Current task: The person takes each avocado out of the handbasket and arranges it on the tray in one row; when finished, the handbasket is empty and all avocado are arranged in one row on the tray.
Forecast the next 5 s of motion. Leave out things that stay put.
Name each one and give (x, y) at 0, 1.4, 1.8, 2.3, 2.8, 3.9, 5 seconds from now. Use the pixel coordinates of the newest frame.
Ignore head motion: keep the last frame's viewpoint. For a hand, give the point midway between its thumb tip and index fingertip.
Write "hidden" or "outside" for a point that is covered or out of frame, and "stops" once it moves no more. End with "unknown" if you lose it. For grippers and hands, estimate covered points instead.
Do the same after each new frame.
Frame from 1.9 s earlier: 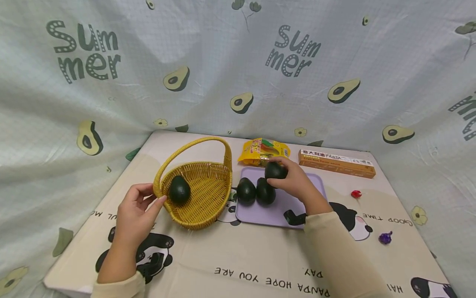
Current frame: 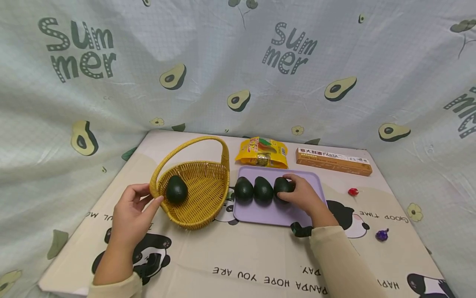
right hand: (277, 184) (278, 184) (279, 179) (273, 175) (260, 172) (233, 166) (209, 169)

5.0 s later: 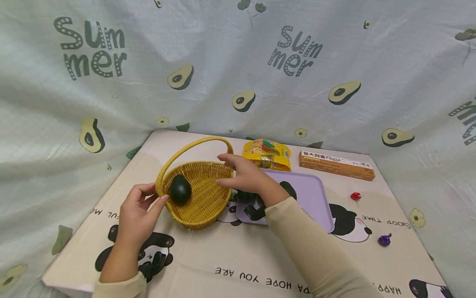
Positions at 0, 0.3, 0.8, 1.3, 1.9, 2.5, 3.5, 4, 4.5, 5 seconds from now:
right hand: (214, 169) (208, 169) (201, 170) (192, 173) (183, 175) (178, 175) (170, 177) (171, 180) (168, 184) (168, 184)

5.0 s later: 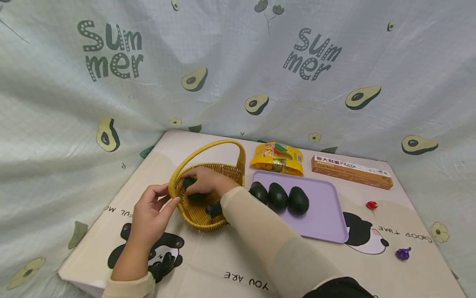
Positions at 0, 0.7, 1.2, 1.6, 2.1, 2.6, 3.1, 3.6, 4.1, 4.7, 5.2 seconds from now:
dark green avocado: (194, 189) (200, 181) (208, 176) (216, 174) (230, 177) (255, 177) (282, 175) (293, 176) (309, 179) (317, 186) (319, 192)
right hand: (180, 185) (188, 182) (199, 181) (205, 177) (220, 180) (244, 178) (270, 175) (281, 174) (295, 176) (304, 183) (309, 189)

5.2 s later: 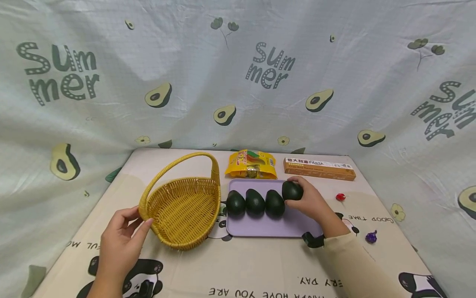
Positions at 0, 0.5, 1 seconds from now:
dark green avocado: (292, 192) (295, 202) (295, 204)

